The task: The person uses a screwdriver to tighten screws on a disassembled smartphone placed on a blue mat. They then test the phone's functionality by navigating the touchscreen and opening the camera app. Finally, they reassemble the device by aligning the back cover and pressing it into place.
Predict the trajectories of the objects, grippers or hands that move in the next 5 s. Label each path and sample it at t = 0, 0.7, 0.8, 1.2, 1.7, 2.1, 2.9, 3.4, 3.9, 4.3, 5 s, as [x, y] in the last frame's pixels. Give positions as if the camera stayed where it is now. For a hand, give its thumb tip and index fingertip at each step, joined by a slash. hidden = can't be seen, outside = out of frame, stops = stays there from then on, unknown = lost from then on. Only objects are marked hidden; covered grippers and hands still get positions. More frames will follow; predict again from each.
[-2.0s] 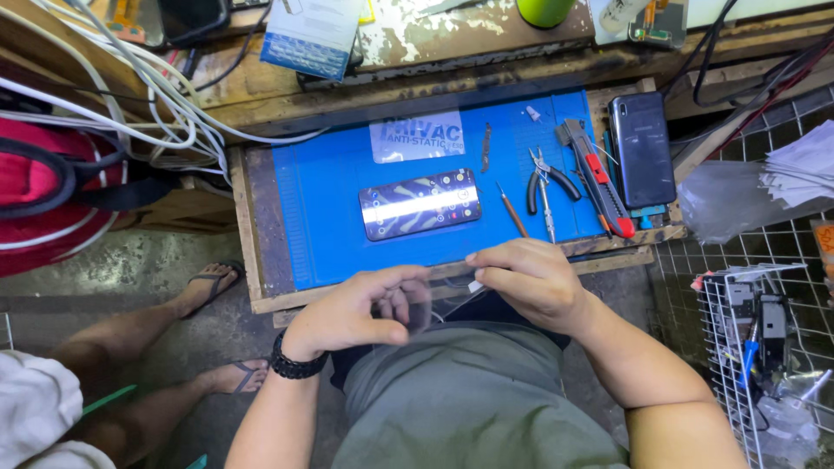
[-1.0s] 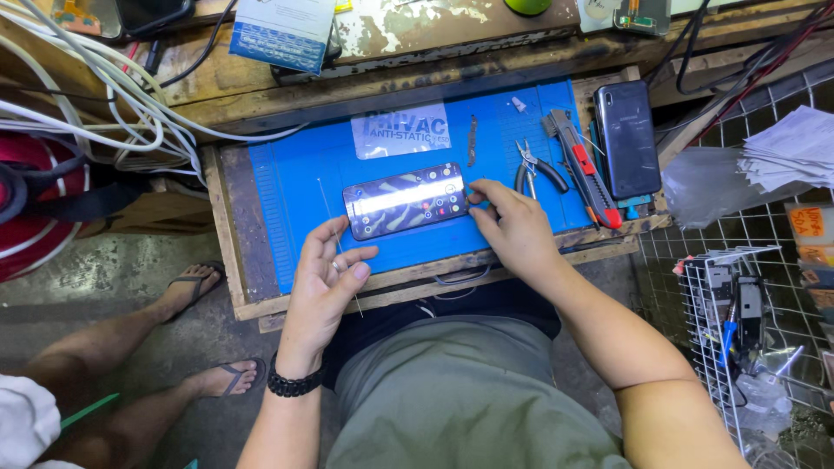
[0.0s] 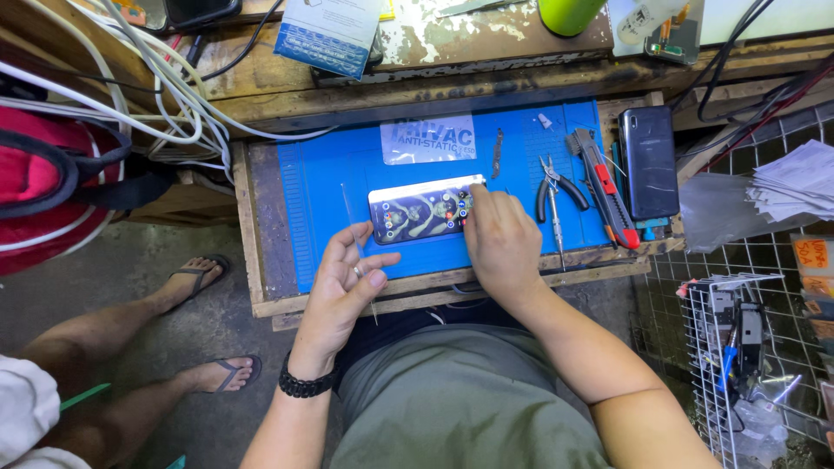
clear glass screen protector: [358, 251] [337, 258] [318, 261] [210, 302] [191, 379] [294, 257] [369, 242] [370, 247] [406, 226] [400, 240] [188, 294]
clear backing film with white tab: hidden hidden hidden hidden hidden hidden hidden hidden [421, 223] [425, 238] [382, 334]
small clear dust-removal sticker: [474, 186] [389, 197] [377, 198] [326, 204] [315, 270] [449, 357] hidden hidden hidden hidden hidden
left hand: [384, 273]/[369, 225] [361, 276]/[349, 228] [343, 280]/[329, 230] [271, 342]/[222, 262] [264, 450]/[198, 312] [328, 298]/[303, 224] [387, 269]/[369, 218] [387, 272]/[370, 221] [406, 269]/[374, 200] [417, 290]/[381, 220] [267, 356]/[241, 286]
right hand: [471, 210]/[473, 187] [391, 226]/[383, 193] [377, 229]/[368, 197] [307, 251]/[292, 219] [277, 344]/[249, 325] [481, 354]/[468, 345] [491, 244]/[488, 189] [476, 237]/[470, 171] [475, 221]/[466, 206] [474, 225]/[472, 206] [431, 333]/[435, 323]

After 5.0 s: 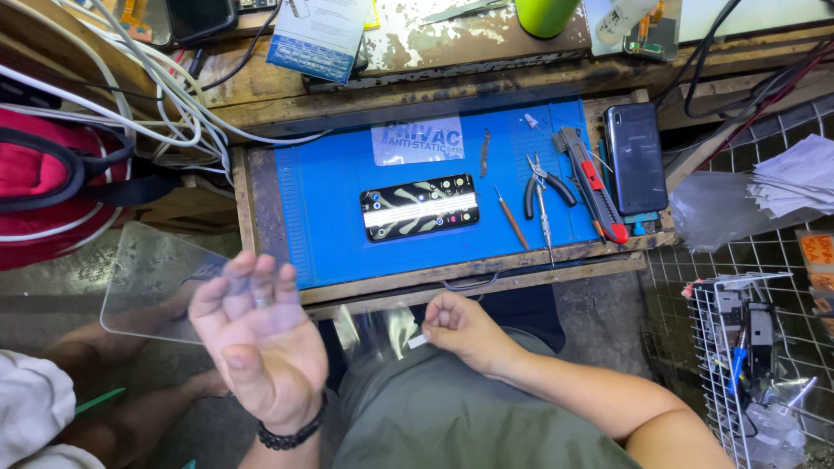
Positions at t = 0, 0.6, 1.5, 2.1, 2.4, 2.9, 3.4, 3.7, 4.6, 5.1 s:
clear glass screen protector: [176, 287] [426, 200] [431, 204] [433, 204] [434, 204] [431, 205] [431, 206] [431, 207] [426, 211] [425, 213]
clear backing film with white tab: [378, 334] [482, 308] [499, 313] stops
left hand: [249, 345]/[229, 281] [420, 235]/[410, 182] [430, 237]/[422, 183] [432, 238]/[424, 183] [431, 239]/[424, 184] [430, 238]/[422, 182] [430, 239]/[421, 181] [427, 241]/[420, 182] [405, 249]/[394, 180] [396, 251]/[385, 182]
right hand: [425, 332]/[429, 322] [532, 311]/[526, 301] [542, 316]/[546, 302] [539, 269]/[534, 250] [522, 221]/[517, 205] [500, 215]/[487, 195] [495, 222]/[473, 198] [495, 221]/[472, 199] [497, 225]/[472, 202] [501, 226]/[475, 203]

